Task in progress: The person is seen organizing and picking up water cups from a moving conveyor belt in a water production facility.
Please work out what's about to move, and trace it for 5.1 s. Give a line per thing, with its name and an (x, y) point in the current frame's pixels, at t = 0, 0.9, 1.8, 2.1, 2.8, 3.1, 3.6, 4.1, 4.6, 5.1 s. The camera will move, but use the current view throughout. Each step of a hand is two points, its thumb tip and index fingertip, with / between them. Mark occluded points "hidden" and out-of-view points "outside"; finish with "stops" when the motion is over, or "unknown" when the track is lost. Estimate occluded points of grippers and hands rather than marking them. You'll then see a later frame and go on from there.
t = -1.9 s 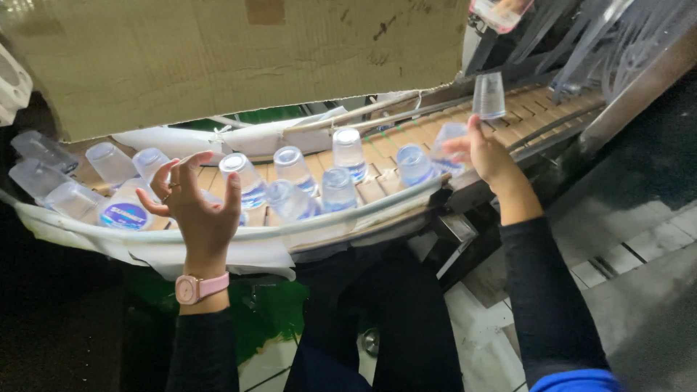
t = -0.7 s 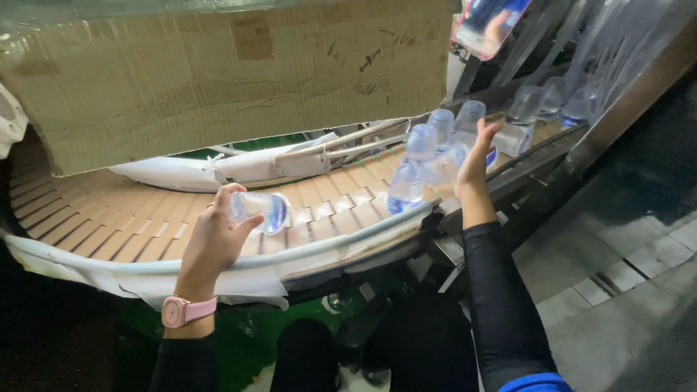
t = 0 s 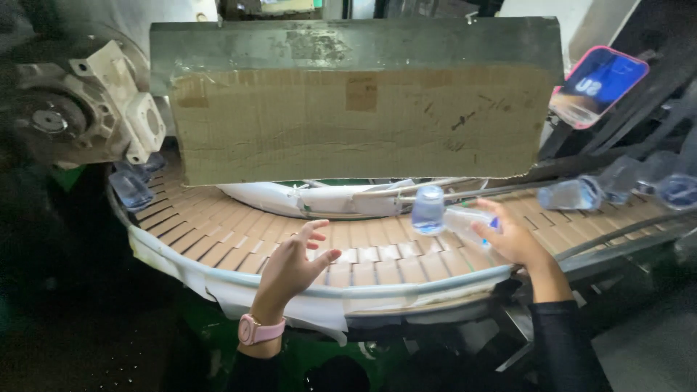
clear sealed water cup: hidden hidden hidden hidden (462, 241) (434, 226) (432, 196) (432, 196) hidden hidden
clear sealed water cup: hidden hidden hidden hidden hidden (395, 260) (441, 247) (413, 206) (495, 191) hidden
left hand: (338, 255)/(327, 224) (243, 264)/(210, 226) (453, 212)/(462, 184) (444, 219)/(448, 186) (449, 257)/(453, 230) (427, 239)/(428, 216) (453, 254)/(452, 231) (430, 233)/(414, 182) (340, 261)/(342, 238) (374, 243)/(360, 212)
right hand: (467, 223)/(475, 200) (492, 225)/(492, 215) (510, 213)/(506, 230) (622, 182)/(622, 168) (602, 198)/(592, 189) (582, 188)/(549, 180) (509, 197)/(533, 183) (495, 202)/(504, 182) (502, 207)/(494, 201) (537, 212)/(525, 211)

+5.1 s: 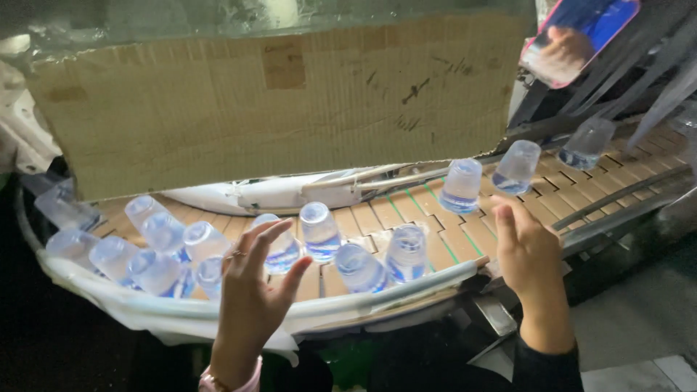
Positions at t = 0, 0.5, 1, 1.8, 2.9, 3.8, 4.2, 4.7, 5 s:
clear sealed water cup: hidden hidden (347, 269) (459, 195) hidden hidden hidden hidden hidden
clear sealed water cup: hidden hidden hidden hidden hidden hidden (179, 275) (312, 275) (322, 252)
left hand: (308, 263)/(289, 227) (308, 256)/(283, 236) (330, 288)/(318, 261) (322, 274)/(300, 237) (304, 273)/(292, 259) (304, 267)/(290, 256) (313, 271)/(292, 255) (330, 278)/(322, 258) (338, 295)/(285, 196)
right hand: (505, 208)/(494, 200) (536, 194)/(511, 199) (596, 191)/(579, 182) (453, 214)/(466, 192) (504, 194)/(518, 175) (548, 213)/(476, 254) (587, 198)/(605, 196) (573, 196)/(574, 184) (574, 194)/(534, 173)

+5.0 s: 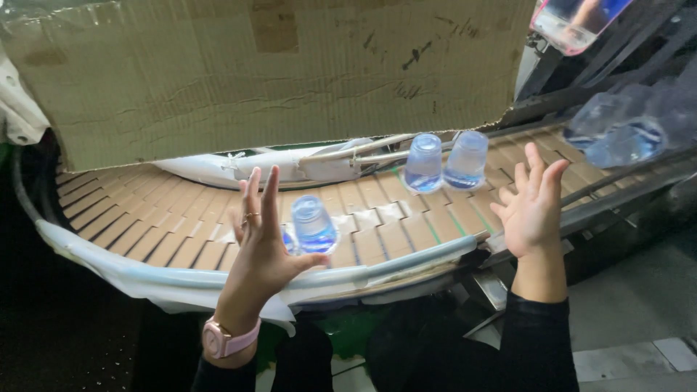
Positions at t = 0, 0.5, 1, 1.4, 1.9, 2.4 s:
left hand: (330, 266)/(274, 165) (320, 241)/(304, 220) (313, 246)/(296, 224) (188, 250)/(140, 213) (390, 215)/(393, 157) (392, 189)/(396, 154)
right hand: (575, 162)/(537, 142) (505, 156)/(516, 145) (444, 166)/(447, 136) (398, 196)/(398, 177) (441, 194)/(448, 200) (508, 174)/(481, 201)

